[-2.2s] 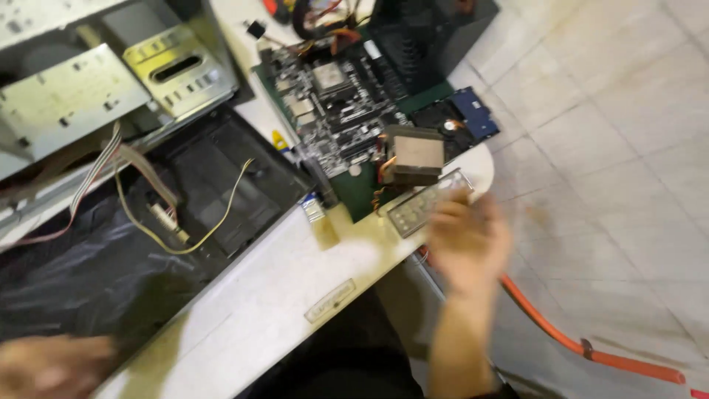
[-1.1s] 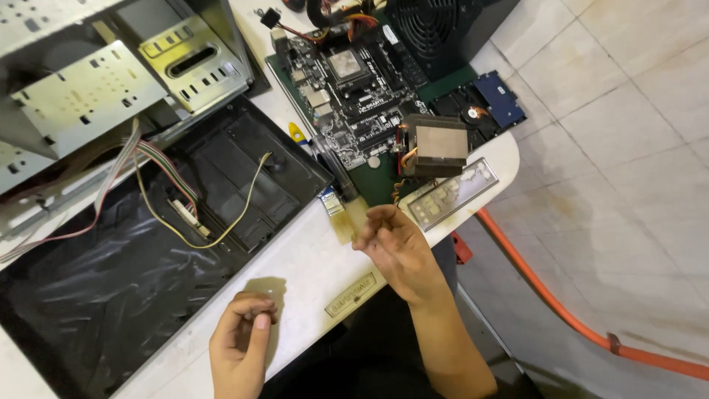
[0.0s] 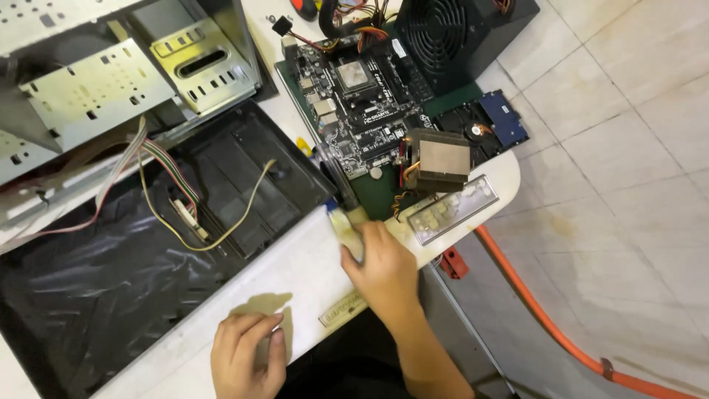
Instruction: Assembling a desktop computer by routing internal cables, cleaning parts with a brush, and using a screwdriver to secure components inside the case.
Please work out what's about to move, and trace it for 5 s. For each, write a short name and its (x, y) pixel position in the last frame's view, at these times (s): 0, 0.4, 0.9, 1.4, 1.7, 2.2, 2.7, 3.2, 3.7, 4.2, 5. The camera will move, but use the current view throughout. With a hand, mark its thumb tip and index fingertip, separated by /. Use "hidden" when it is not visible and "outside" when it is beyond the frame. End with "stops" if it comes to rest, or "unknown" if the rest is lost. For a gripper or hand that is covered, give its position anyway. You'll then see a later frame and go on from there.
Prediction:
blue and yellow paintbrush: (331, 206) (360, 250) (573, 294) (584, 283) (552, 271) (512, 327) (494, 334) (516, 259) (441, 214) (438, 248) (526, 263)
flat metal strip bracket: (415, 208) (415, 208) (415, 208) (416, 213) (416, 215) (416, 221) (403, 212) (383, 201) (382, 245) (366, 255) (334, 79)
left hand: (278, 330)/(277, 316) (293, 322)/(295, 307) (325, 303)/(345, 297) (421, 215)/(431, 201) (423, 215)/(441, 206) (391, 220)/(393, 223) (372, 213)/(376, 219) (347, 199)/(355, 204) (365, 289)/(368, 284) (352, 238)/(384, 238) (322, 110)/(334, 58)
right hand: (344, 248)/(358, 236) (341, 267)/(359, 232) (524, 296)/(537, 286) (565, 289)/(571, 280) (541, 280)/(541, 268) (498, 307)/(483, 295) (478, 312)/(474, 297) (502, 257)/(508, 240) (415, 210)/(441, 202) (418, 229)/(435, 237) (563, 270)/(526, 223)

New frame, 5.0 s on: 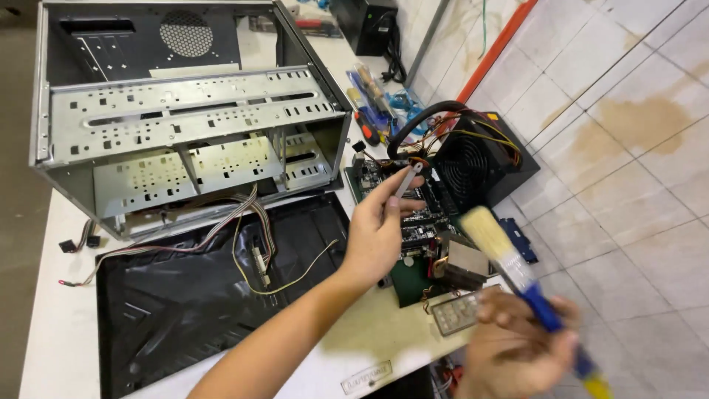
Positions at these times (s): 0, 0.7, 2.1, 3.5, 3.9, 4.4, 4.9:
blue and yellow paintbrush: (534, 299) (458, 332) (408, 334) (396, 324) stops
flat metal strip bracket: (405, 183) (377, 225) hidden (260, 263) (260, 261) (265, 260) (268, 259)
left hand: (392, 200)/(407, 171) (367, 238)/(383, 213) (199, 282)/(206, 281) (253, 278)/(254, 280) (254, 271)/(262, 274) (256, 269)/(262, 271) (254, 265)/(260, 274)
right hand: (565, 334)/(536, 300) (463, 321)/(443, 310) (417, 349)/(405, 335) (402, 329)/(393, 321) stops

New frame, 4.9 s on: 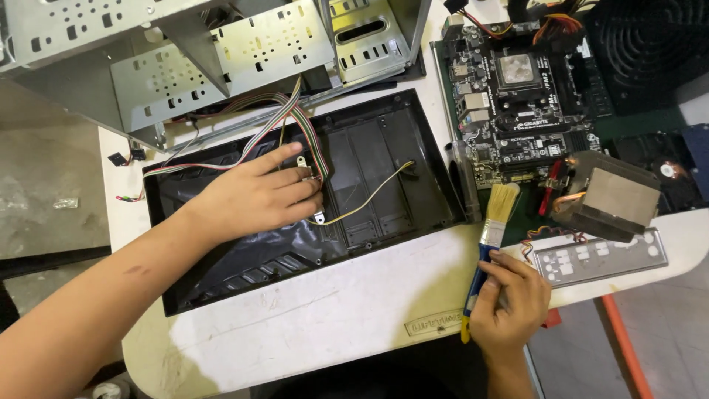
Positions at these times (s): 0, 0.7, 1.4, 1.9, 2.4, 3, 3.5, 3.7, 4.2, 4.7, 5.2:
flat metal strip bracket: (311, 191) (304, 168) (300, 186) (283, 217) (289, 233) (289, 233) (289, 233) (289, 233) (286, 224) (300, 224) (315, 223)
thin yellow wire: (336, 221) (338, 220) (351, 207) (333, 206) (345, 200) (338, 208) (312, 165) (306, 159) (301, 139) (343, 176) (343, 176)
thin multicolored ribbon cable with LEDs: (230, 166) (230, 166) (230, 166) (209, 165) (199, 166) (206, 206) (194, 172) (186, 176) (215, 168) stops
wide multicolored ribbon cable: (311, 136) (311, 136) (311, 136) (311, 136) (311, 136) (311, 136) (305, 132) (303, 133) (310, 121) (306, 127) (306, 127)
left hand: (305, 184)/(313, 195) (310, 185)/(315, 193) (315, 200)/(311, 201) (278, 188)/(291, 179) (298, 151)/(299, 155) (292, 203)/(306, 199) (280, 110)/(276, 119) (273, 134)/(274, 131) (283, 199)/(286, 195) (295, 198)/(293, 202) (303, 188)/(313, 191)
right hand: (494, 274)/(482, 264) (351, 248)/(342, 218) (337, 244)/(341, 234) (341, 216)/(347, 211) (352, 220)/(361, 212) (392, 214)/(376, 219) (313, 179)/(321, 137) (302, 166)/(310, 119) (306, 146)/(321, 100) (386, 215)/(387, 167) (341, 238)/(325, 224)

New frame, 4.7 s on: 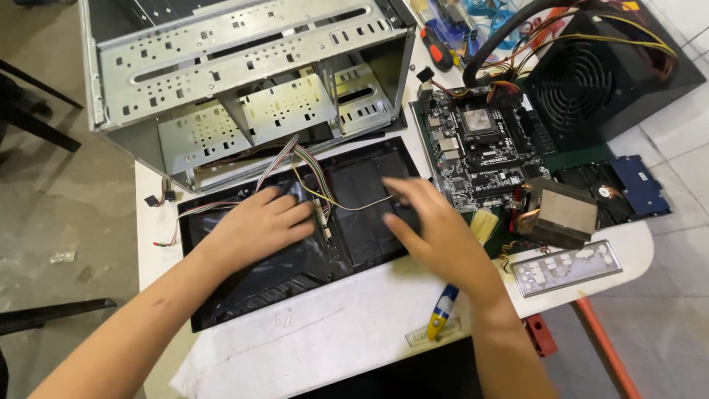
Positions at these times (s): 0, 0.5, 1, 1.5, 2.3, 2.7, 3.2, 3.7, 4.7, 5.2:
flat metal strip bracket: (314, 237) (326, 236) (324, 231) (324, 221) (323, 243) stops
thin yellow wire: (343, 207) (343, 207) (343, 207) (343, 207) (343, 207) (341, 185) (361, 177) (341, 196) (367, 207) (367, 207)
thin multicolored ribbon cable with LEDs: (238, 204) (238, 204) (238, 204) (238, 204) (240, 196) (254, 198) (262, 208) (264, 189) (390, 140) (383, 137)
left hand: (306, 221)/(305, 225) (311, 215)/(319, 217) (312, 213)/(326, 209) (308, 192)/(315, 184) (188, 241)/(194, 224) (181, 271)/(170, 252) (174, 263)/(166, 252) (169, 254)/(170, 253) (358, 176)/(359, 159) (353, 159)/(350, 150)
right hand: (383, 224)/(381, 189) (346, 251)/(332, 240) (330, 245)/(328, 241) (333, 243)/(332, 241) (343, 235)/(331, 221) (350, 199)/(341, 190) (393, 173)/(387, 170) (345, 202)/(339, 179) (397, 177)/(401, 166) (403, 151)/(402, 142)

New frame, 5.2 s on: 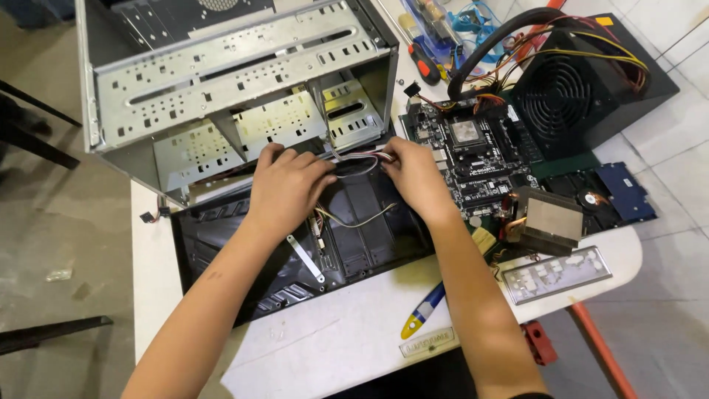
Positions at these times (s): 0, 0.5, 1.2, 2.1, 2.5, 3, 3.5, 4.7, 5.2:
thin multicolored ribbon cable with LEDs: (363, 155) (354, 162) (352, 157) (354, 159) (353, 161) (352, 162) (353, 162) (346, 164) (347, 161)
left hand: (332, 178)/(329, 169) (318, 199)/(316, 190) (317, 198)/(315, 189) (317, 198)/(316, 189) (318, 198)/(316, 189) (317, 199)/(316, 189) (314, 200)/(313, 188) (325, 166)/(320, 169) (341, 224)/(338, 159)
right hand: (384, 168)/(382, 159) (372, 168)/(373, 164) (370, 167)/(372, 164) (373, 169)/(374, 164) (374, 173)/(373, 167) (375, 177)/(375, 172) (372, 174)/(375, 169) (391, 185)/(387, 162) (448, 330)/(436, 316)

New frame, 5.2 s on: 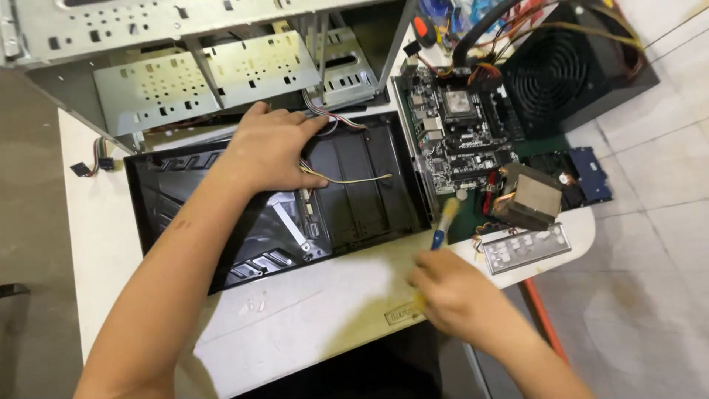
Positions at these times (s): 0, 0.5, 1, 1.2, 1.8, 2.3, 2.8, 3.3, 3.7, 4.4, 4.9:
blue and yellow paintbrush: (434, 250) (381, 176) (379, 158) (419, 168) (414, 202) (365, 201) (367, 217) (354, 208) (470, 272) (429, 285) (429, 285)
thin yellow wire: (339, 182) (339, 182) (339, 182) (339, 182) (339, 182) (337, 152) (328, 152) (327, 153) (349, 190) (361, 213) (361, 213)
thin multicolored ribbon cable with LEDs: (336, 117) (330, 112) (337, 120) (340, 123) (340, 125) (334, 122) (334, 121) (334, 122) (333, 128) (313, 114) hidden
wide multicolored ribbon cable: hidden hidden hidden hidden hidden (305, 176) (306, 176) (306, 175) (305, 173) (269, 131) hidden
left hand: (326, 188)/(326, 115) (323, 184)/(327, 118) (322, 187)/(325, 124) (323, 186)/(326, 123) (321, 183)/(324, 123) (320, 127)/(320, 135) (314, 147)/(321, 126) (314, 146)/(323, 126) (309, 168)/(325, 134) (353, 167)/(353, 165) (363, 142)/(359, 146)
right hand: (430, 298)/(421, 284) (383, 191)/(390, 185) (387, 148)/(389, 156) (426, 139)/(422, 153) (401, 181)/(406, 191) (349, 192)/(352, 189) (354, 181)/(359, 190) (341, 175)/(348, 189) (474, 206)/(490, 175) (396, 255)/(397, 230) (396, 258)/(388, 254)

